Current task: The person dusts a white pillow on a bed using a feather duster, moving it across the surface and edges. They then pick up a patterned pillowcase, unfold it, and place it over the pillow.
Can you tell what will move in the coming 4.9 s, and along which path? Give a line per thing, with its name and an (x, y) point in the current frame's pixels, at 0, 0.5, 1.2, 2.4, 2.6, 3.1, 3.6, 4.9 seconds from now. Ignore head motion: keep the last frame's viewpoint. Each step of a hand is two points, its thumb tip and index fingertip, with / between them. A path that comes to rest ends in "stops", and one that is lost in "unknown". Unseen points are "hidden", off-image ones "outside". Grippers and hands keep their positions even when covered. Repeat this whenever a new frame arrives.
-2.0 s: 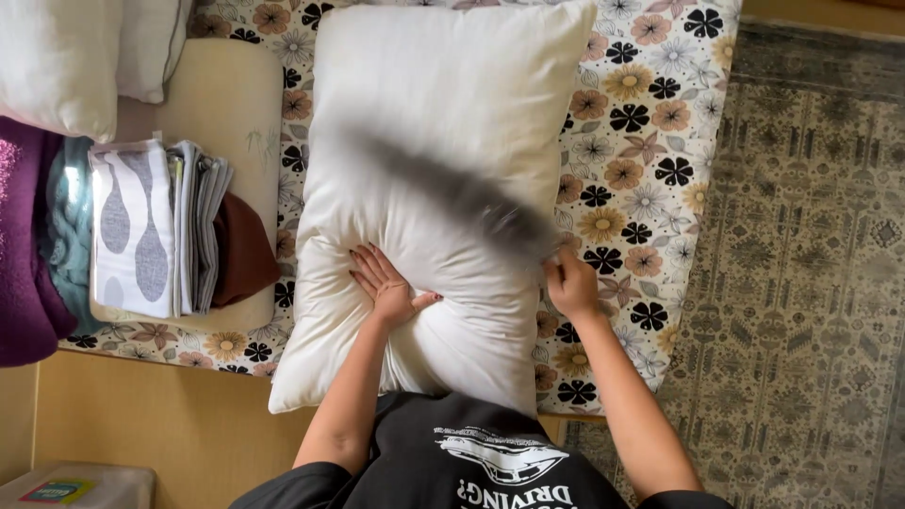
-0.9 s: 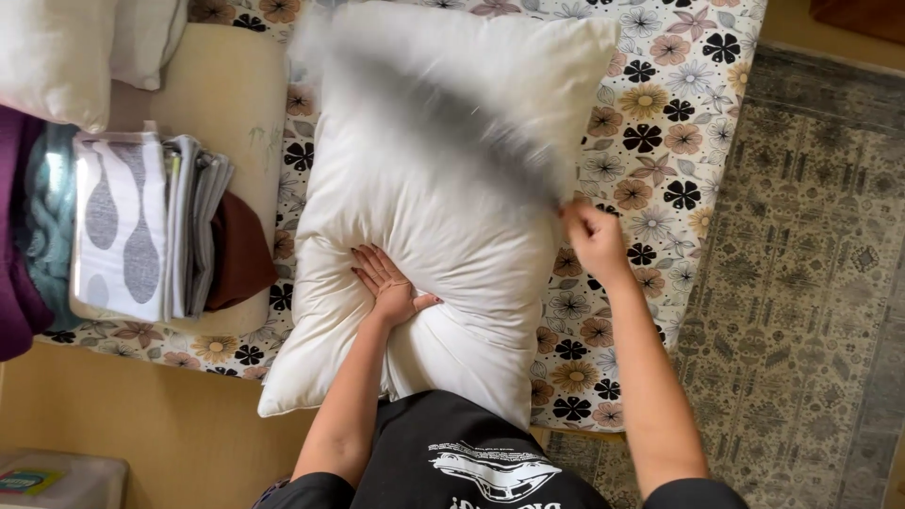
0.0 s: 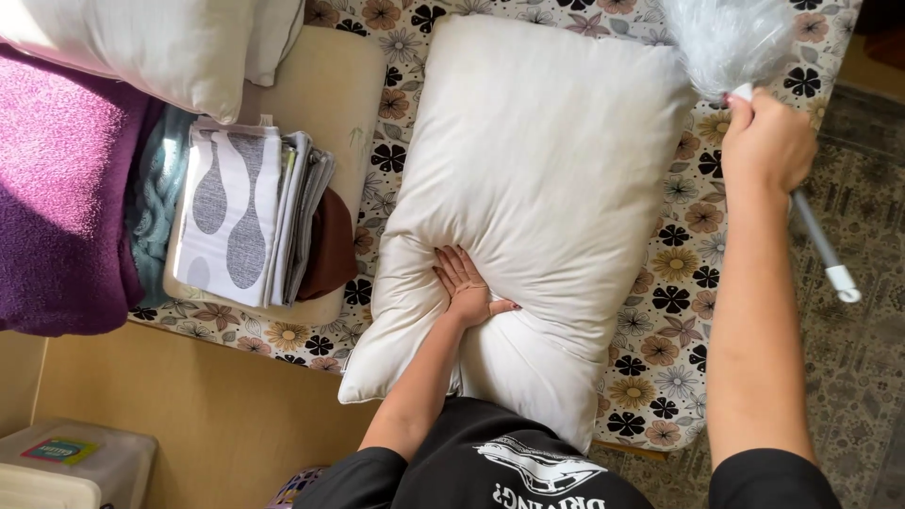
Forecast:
white pillow: (520, 219) (524, 213) (514, 222) (508, 279) (505, 287) (494, 298) (388, 330) (523, 293)
gray feather duster: (728, 35) outside (675, 142) (649, 350) (672, 390) (641, 394) (612, 382) (376, 373)
left hand: (518, 309)/(456, 249) (519, 307)/(459, 247) (520, 307)/(459, 249) (367, 351)/(392, 341) (366, 356)/(397, 344) (351, 368)/(389, 347) (237, 307)/(222, 253) (359, 345)/(368, 345)
right hand: (734, 104)/(733, 117) (664, 53)/(675, 60) (689, 255)/(678, 262) (593, 427)/(577, 423) (602, 456)/(596, 447) (594, 444)/(581, 441) (578, 461)/(561, 461) (454, 461)/(457, 456)

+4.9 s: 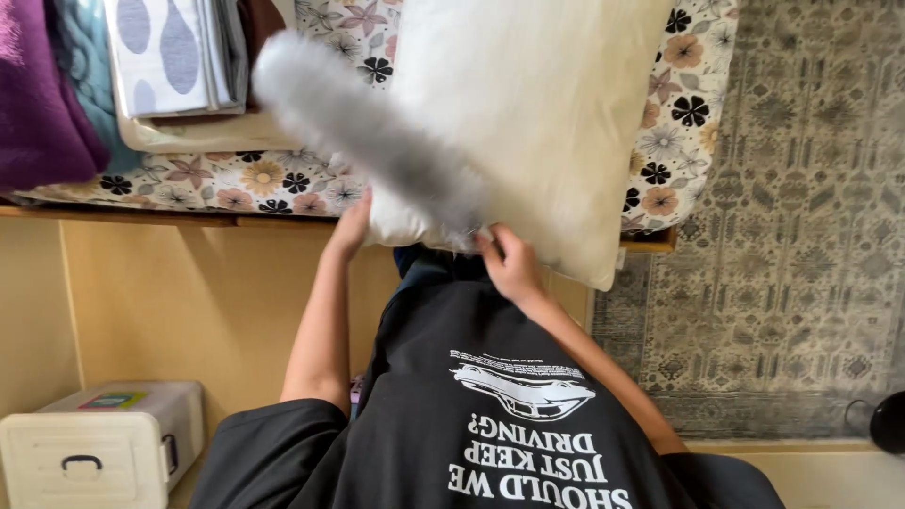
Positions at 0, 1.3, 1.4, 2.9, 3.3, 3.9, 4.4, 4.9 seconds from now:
white pillow: (526, 85) (512, 90) (511, 91) (516, 85) (501, 79) (511, 79) (469, 54) (469, 54)
gray feather duster: (382, 144) (706, 282) (682, 238) (535, 221) (611, 230) (599, 230) (582, 188) (585, 124)
left hand: (368, 190)/(380, 202) (366, 186)/(369, 209) (366, 186)/(369, 209) (367, 178)/(369, 198) (402, 141)/(386, 137) (487, 144)/(489, 143) (334, 173)/(333, 187) (324, 218)/(334, 233)
right hand: (484, 235)/(487, 236) (626, 333)/(611, 330) (600, 310)/(589, 310) (526, 329)/(528, 332) (562, 347)/(564, 342) (561, 338)/(560, 341) (541, 305)/(542, 305) (554, 232)/(549, 240)

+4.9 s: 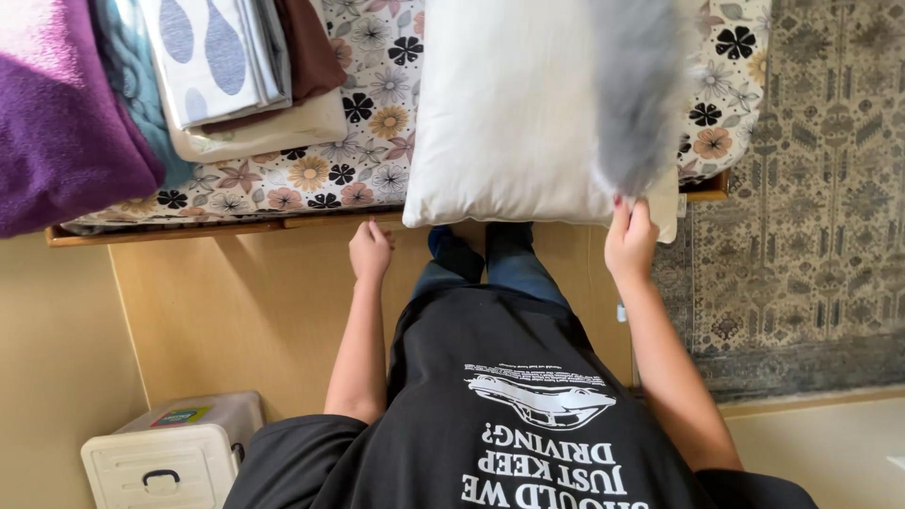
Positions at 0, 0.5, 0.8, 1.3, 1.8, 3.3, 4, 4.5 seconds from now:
white pillow: (554, 49) (554, 49) (554, 49) (554, 49) (554, 49) outside outside outside
gray feather duster: (636, 85) (473, 78) (482, 69) outside (471, 150) (518, 49) outside outside
left hand: (373, 220)/(384, 234) (342, 181)/(356, 183) (340, 177)/(357, 175) (321, 169)/(340, 162) (426, 114)/(440, 114) (534, 96)/(497, 56) (535, 81)/(500, 41) (535, 79)/(499, 38)
right hand: (613, 203)/(606, 211) (576, 162)/(583, 170) (551, 170)/(550, 169) (626, 93)/(620, 110) (572, 204)/(586, 205) (642, 121)/(639, 123) (741, 21)/(722, 37) (744, 9)/(723, 37)

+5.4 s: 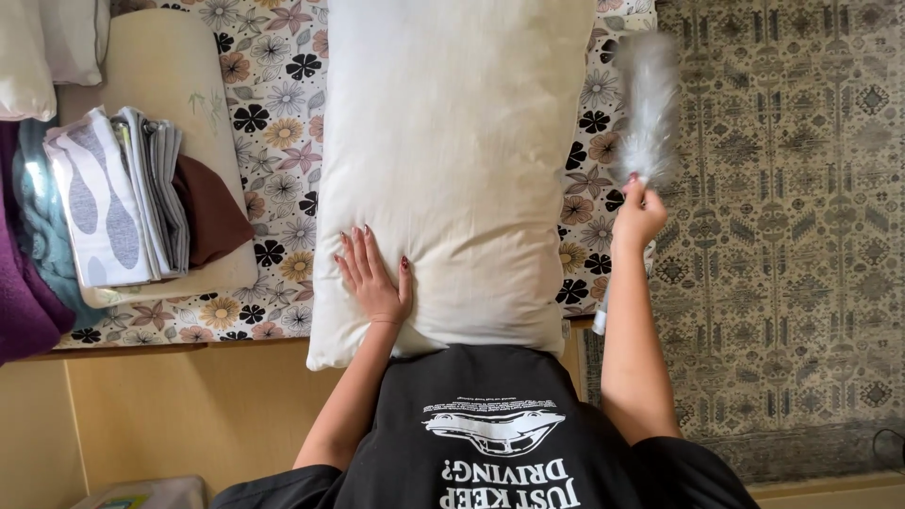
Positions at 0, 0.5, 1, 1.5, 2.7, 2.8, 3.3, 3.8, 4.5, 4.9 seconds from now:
white pillow: (450, 153) (442, 153) (429, 156) (440, 149) (415, 135) (419, 139) (436, 168) (444, 200) (425, 224) (426, 208)
gray feather duster: (648, 113) (501, 103) (383, 235) (408, 52) outside outside (811, 34) (445, 174) (543, 73) (459, 95)
left hand: (402, 257)/(363, 230) (399, 259)/(360, 232) (397, 260)/(356, 234) (404, 263)/(363, 237) (383, 245)/(348, 222) (377, 225)/(348, 207) (455, 106)/(441, 120) (436, 212)/(434, 206) (428, 229)/(416, 242) (430, 214)/(419, 226)
right hand: (630, 180)/(617, 190) (589, 161)/(589, 174) (493, 202)/(487, 191) (496, 65)/(495, 70) (614, 7)/(609, 25) (652, 56)/(638, 72) (764, 181)/(735, 196) (564, 206)/(563, 209) (624, 179)/(613, 191) (574, 205)/(571, 200)

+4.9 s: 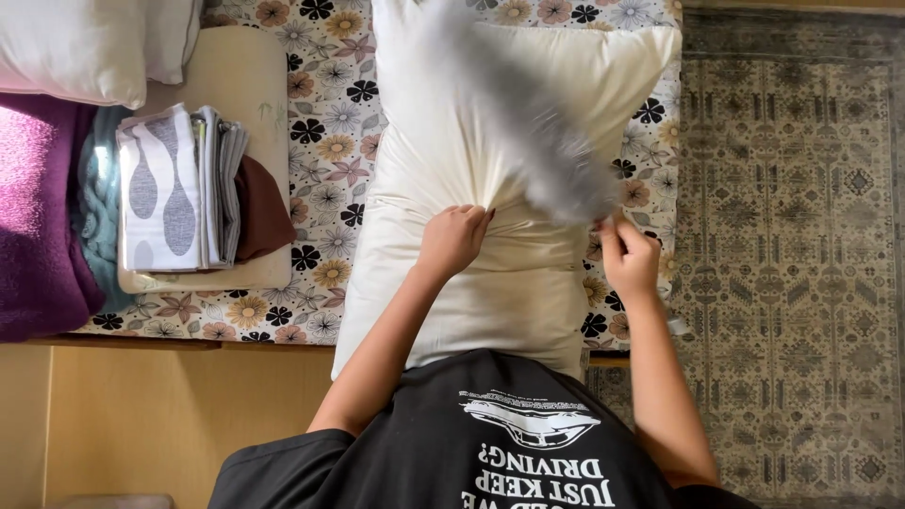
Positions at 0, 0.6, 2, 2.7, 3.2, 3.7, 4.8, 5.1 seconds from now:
white pillow: (484, 212) (485, 207) (487, 188) (475, 203) (477, 197) (483, 189) (455, 195) (454, 196)
gray feather duster: (526, 120) (524, 167) outside (687, 108) (607, 136) (567, 177) (647, 186) (582, 156)
left hand: (489, 215)/(476, 227) (488, 211)/(475, 224) (487, 198)/(478, 211) (466, 201)/(451, 216) (441, 190)/(439, 213) (446, 186)/(443, 208) (352, 295)/(332, 290) (353, 295)/(337, 286)
right hand: (616, 217)/(612, 215) (639, 166)/(637, 151) (577, 21)/(585, 13) (662, 197)/(646, 213) (602, 239)/(593, 255) (596, 277)/(589, 284) (634, 249)/(615, 262) (589, 261)/(580, 264)

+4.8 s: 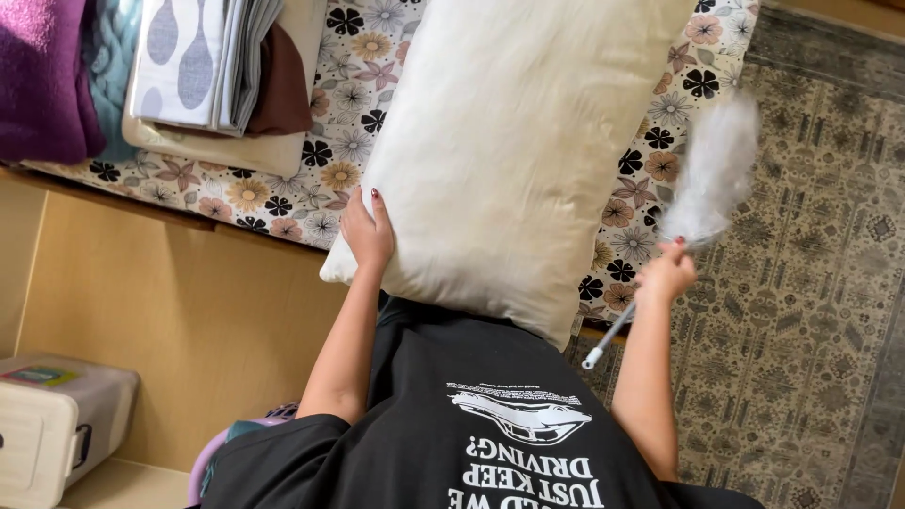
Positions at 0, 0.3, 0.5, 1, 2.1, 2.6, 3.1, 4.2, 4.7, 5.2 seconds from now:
white pillow: (512, 127) (509, 129) (508, 132) (516, 135) (555, 144) (538, 140) (548, 154) (537, 149) (549, 128) (542, 128)
gray feather duster: (711, 177) (664, 120) (368, 186) (755, 92) (386, 271) (427, 211) (416, 174) (621, 304) (426, 223) (609, 185)
left hand: (377, 198)/(357, 188) (376, 199)/(362, 187) (375, 198)/(362, 185) (372, 204)/(364, 185) (370, 265)/(381, 270) (349, 245)/(369, 254) (383, 215)/(385, 223) (403, 203)/(391, 228) (395, 226)/(393, 215) (394, 195)/(388, 221)
right hand: (673, 239)/(648, 246) (630, 233)/(618, 235) (483, 258)/(481, 247) (707, 169)/(695, 171) (469, 302)/(462, 288) (490, 302)/(485, 295) (474, 302)/(490, 291) (560, 369)/(548, 373) (493, 301)/(498, 302) (556, 293)/(550, 293)

